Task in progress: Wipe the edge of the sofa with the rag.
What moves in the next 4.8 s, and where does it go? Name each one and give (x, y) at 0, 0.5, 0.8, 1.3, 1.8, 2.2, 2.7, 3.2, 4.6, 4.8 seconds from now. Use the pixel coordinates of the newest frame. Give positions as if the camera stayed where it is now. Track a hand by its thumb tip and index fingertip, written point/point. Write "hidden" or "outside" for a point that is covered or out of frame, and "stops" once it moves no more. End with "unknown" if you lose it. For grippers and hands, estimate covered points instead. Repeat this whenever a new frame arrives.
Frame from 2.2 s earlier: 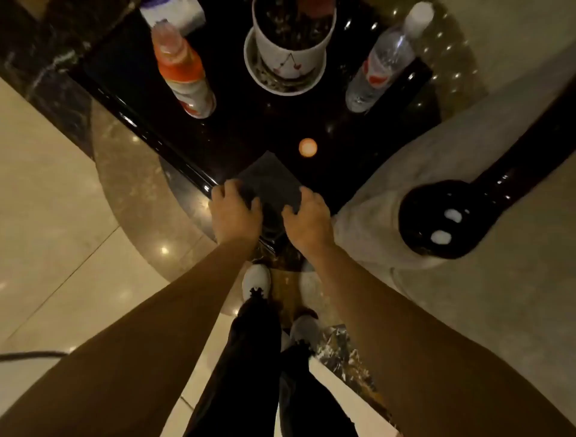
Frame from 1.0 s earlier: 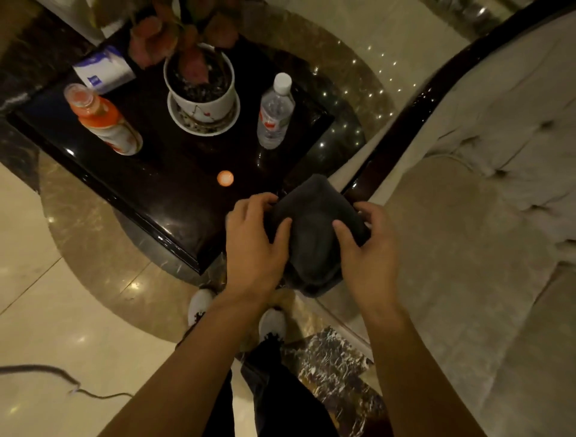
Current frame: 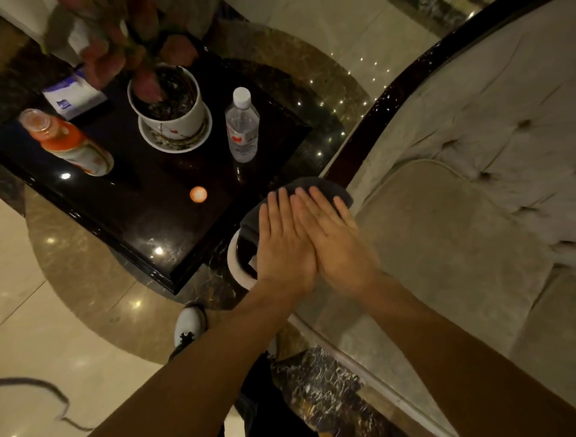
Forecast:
dark gray rag: (299, 200) (280, 216) (371, 101) (371, 82) outside outside outside outside outside outside
left hand: (313, 235)/(290, 193) (300, 259)/(280, 220) (378, 136)/(357, 107) (431, 70)/(409, 59) outside outside outside outside outside outside
right hand: (306, 241)/(300, 197) (294, 269)/(290, 223) (371, 145)/(367, 104) (430, 55)/(414, 41) outside outside outside outside outside outside

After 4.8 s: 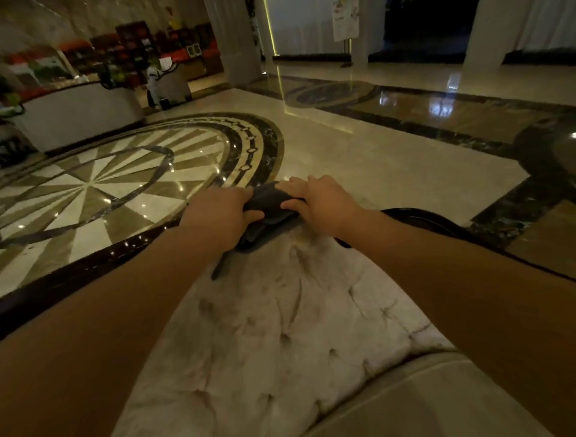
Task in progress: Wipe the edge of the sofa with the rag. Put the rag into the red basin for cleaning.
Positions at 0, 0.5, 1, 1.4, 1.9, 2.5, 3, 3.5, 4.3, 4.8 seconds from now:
dark gray rag: (266, 214) (331, 229) (393, 221) (518, 271) outside outside outside outside hidden hidden
left hand: (262, 206)/(255, 188) (344, 211)/(338, 195) (397, 225)/(384, 202) (525, 279)/(513, 248) outside outside outside outside unknown
right hand: (284, 199)/(277, 183) (344, 228)/(338, 223) (431, 224)/(418, 208) (561, 291)/(552, 265) outside outside outside outside unknown

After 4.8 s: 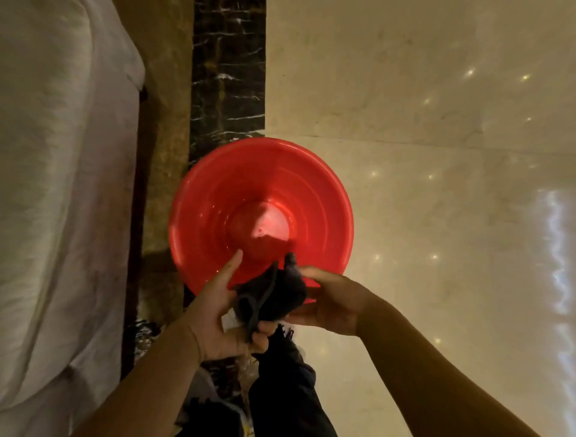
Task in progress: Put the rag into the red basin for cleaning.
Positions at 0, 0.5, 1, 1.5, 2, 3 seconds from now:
dark gray rag: (272, 294) (287, 269) (289, 257) (274, 262) (270, 251) (263, 221)
left hand: (249, 252)/(294, 290) (266, 259)/(282, 263) (274, 263)/(274, 250) (266, 265)/(261, 259) (251, 251)/(246, 259) (257, 253)/(242, 244)
right hand: (288, 274)/(281, 277) (315, 273)/(306, 265) (304, 250)/(312, 248) (292, 266)/(302, 266) (293, 245)/(300, 247) (283, 249)/(291, 241)

